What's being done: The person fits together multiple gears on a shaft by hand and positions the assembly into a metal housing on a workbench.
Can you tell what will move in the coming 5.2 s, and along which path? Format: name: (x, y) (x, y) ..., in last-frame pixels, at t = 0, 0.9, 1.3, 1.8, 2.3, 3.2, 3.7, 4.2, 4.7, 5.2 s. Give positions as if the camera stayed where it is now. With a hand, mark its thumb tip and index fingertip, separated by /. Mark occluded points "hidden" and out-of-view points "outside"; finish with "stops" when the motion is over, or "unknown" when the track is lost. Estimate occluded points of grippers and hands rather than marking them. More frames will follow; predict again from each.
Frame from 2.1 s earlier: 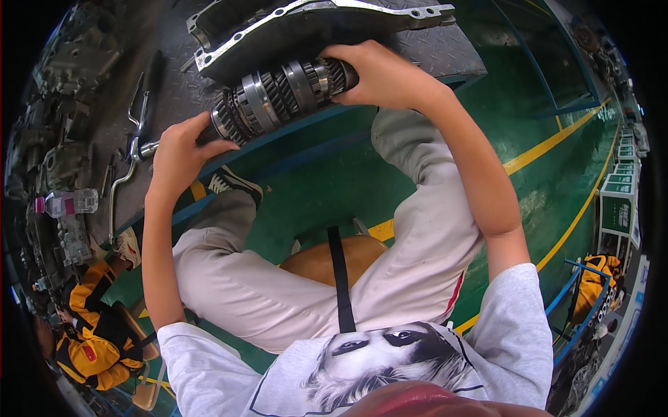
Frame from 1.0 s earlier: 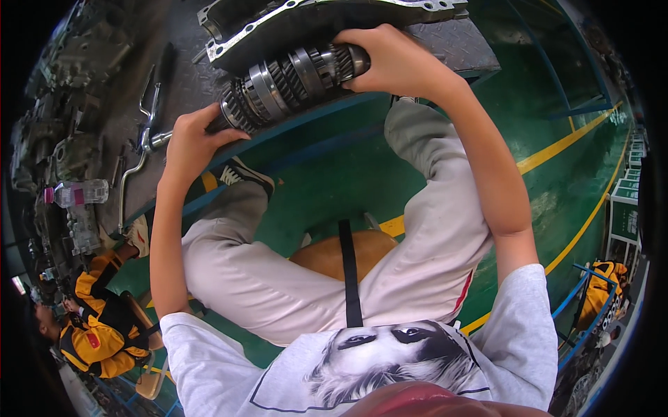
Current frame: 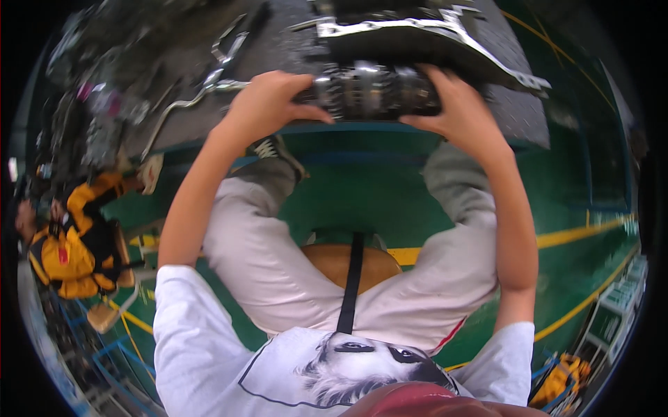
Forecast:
steel gear shaft assembly: (367, 92) (380, 80) (379, 78) (375, 78) (378, 78) (370, 80) (332, 73) (349, 72) (349, 73) (353, 76)
left hand: (320, 118)/(300, 97) (350, 119)/(303, 93) (347, 117)/(306, 90) (340, 116)/(303, 90) (304, 96)/(280, 85) (263, 80)/(244, 98) (228, 77)/(226, 78) (257, 84)/(244, 84) (253, 82)/(241, 81) (253, 84)/(241, 78)
right hand: (410, 118)/(422, 65) (415, 108)/(427, 56) (429, 108)/(435, 58) (438, 109)/(448, 64) (463, 120)/(469, 86) (488, 112)/(500, 92) (472, 98)/(470, 84) (474, 88)/(472, 81) (479, 91)/(481, 88) (484, 89)/(481, 90)

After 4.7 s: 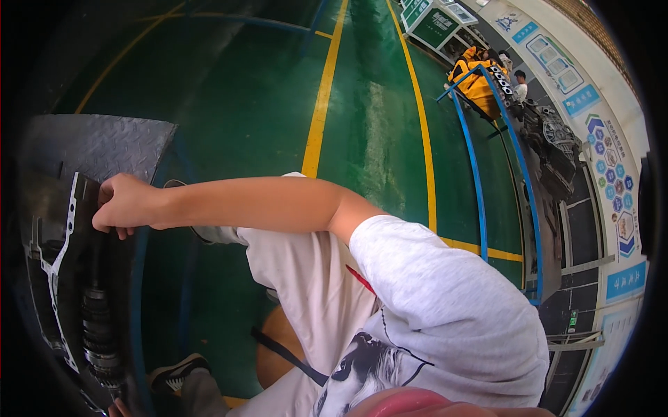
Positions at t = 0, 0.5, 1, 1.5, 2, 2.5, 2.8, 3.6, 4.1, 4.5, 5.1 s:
steel gear shaft assembly: (100, 339) (102, 339) (104, 332) (107, 329) (105, 327) (106, 325) (106, 322) (110, 311) (109, 311) (112, 315) (116, 314)
left hand: (116, 397)/(116, 402) (117, 399)/(114, 403) (126, 394)/(121, 404) (125, 392)/(123, 403) (124, 392)/(120, 402) (124, 389)/(120, 399) (129, 387)/(123, 396) (131, 385)/(124, 395) (131, 387)/(123, 397) (127, 386)/(119, 392) (113, 381)/(108, 381)
right hand: (103, 228)/(104, 218) (100, 226)/(105, 218) (110, 199)/(115, 205) (115, 193)/(120, 199) (116, 203)/(118, 201) (113, 196)/(115, 193) (113, 196)/(115, 193) (127, 178)/(123, 175) (124, 177)/(118, 177) (139, 225)/(128, 213) (151, 254)/(144, 241)

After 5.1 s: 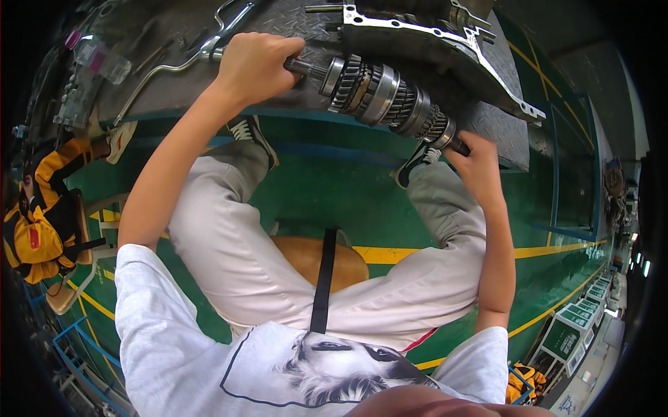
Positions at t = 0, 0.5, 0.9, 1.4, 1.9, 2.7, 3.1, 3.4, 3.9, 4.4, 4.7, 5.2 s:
steel gear shaft assembly: (394, 100) (418, 93) (537, 103) (536, 108) (423, 115) (375, 276) (372, 303) (366, 291) (370, 185) (376, 92) (368, 98) (373, 91)
left hand: (291, 64)/(290, 56) outside unknown
right hand: (447, 151)/(456, 144) (421, 146)/(425, 139) (424, 110)/(419, 124) (429, 114)/(434, 109) (398, 157)/(402, 147) (431, 289)/(436, 284) (446, 328)/(454, 322) (446, 309)/(451, 301) (457, 212)/(461, 201) (437, 129)/(441, 117) (444, 132)/(450, 128) (443, 135)/(452, 82)

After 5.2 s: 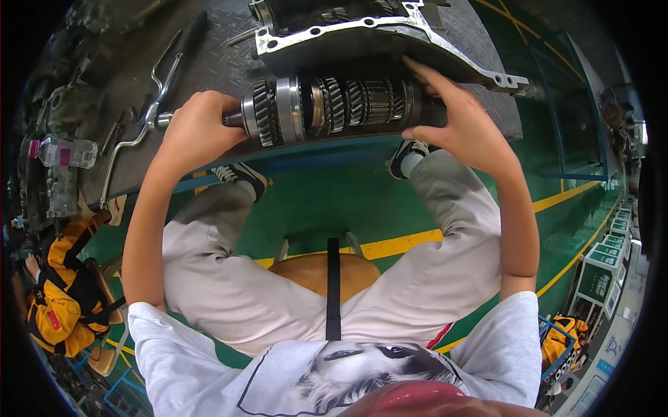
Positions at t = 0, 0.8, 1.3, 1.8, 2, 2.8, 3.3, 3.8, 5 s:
steel gear shaft assembly: (325, 106) (336, 108) (344, 111) (353, 116) (357, 117) (369, 115) (370, 114) (377, 121) (378, 120)
left hand: (239, 131)/(235, 124) (251, 134)/(239, 123) (249, 135)/(241, 127) (252, 141)/(249, 132) (247, 142)/(248, 133) (242, 143)/(250, 121) (241, 148)/(252, 122) (228, 158)/(239, 130) (237, 156)/(249, 138)
right hand: (414, 131)/(410, 67) (405, 132)/(403, 68) (404, 133)/(399, 72) (410, 139)/(402, 80) (407, 138)/(403, 80) (412, 149)/(406, 75) (414, 150)/(408, 76) (416, 148)/(422, 85) (420, 151)/(412, 80)

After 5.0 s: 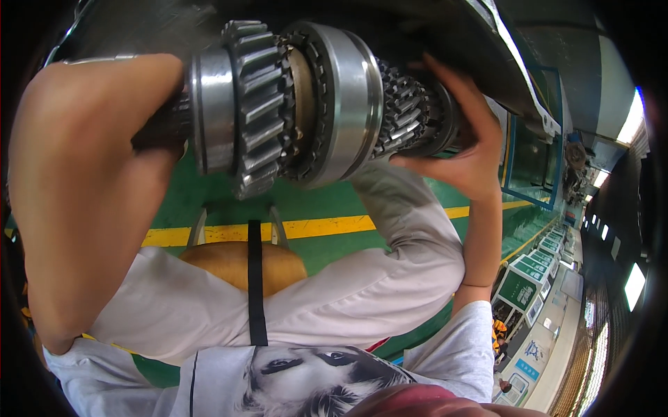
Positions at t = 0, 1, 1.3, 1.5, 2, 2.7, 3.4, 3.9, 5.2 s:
steel gear shaft assembly: (361, 107) (365, 104) (365, 103) (358, 109) (253, 65) (241, 59) (306, 257) (309, 293) (310, 295)
left hand: (127, 132)/(144, 104) (139, 136)/(160, 97) (147, 137)/(171, 94) (145, 146)/(170, 98) (143, 80)/(141, 62) (140, 94)/(155, 57) (197, 274)/(187, 260) (206, 298)/(204, 289) (203, 298)/(200, 291)
right hand: (394, 156)/(421, 63) (401, 168)/(423, 57) (402, 174)/(425, 55) (395, 168)/(424, 70) (329, 126)/(341, 42) (325, 123)/(330, 44) (376, 282)/(383, 212) (363, 310)/(368, 251) (365, 307)/(368, 253)

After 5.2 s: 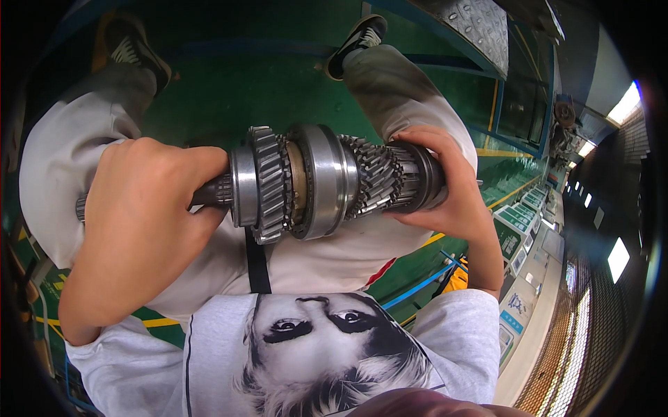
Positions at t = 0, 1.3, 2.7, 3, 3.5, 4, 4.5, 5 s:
left hand: (197, 201)/(193, 188) (221, 237)/(186, 201) (217, 228)/(187, 200) stops

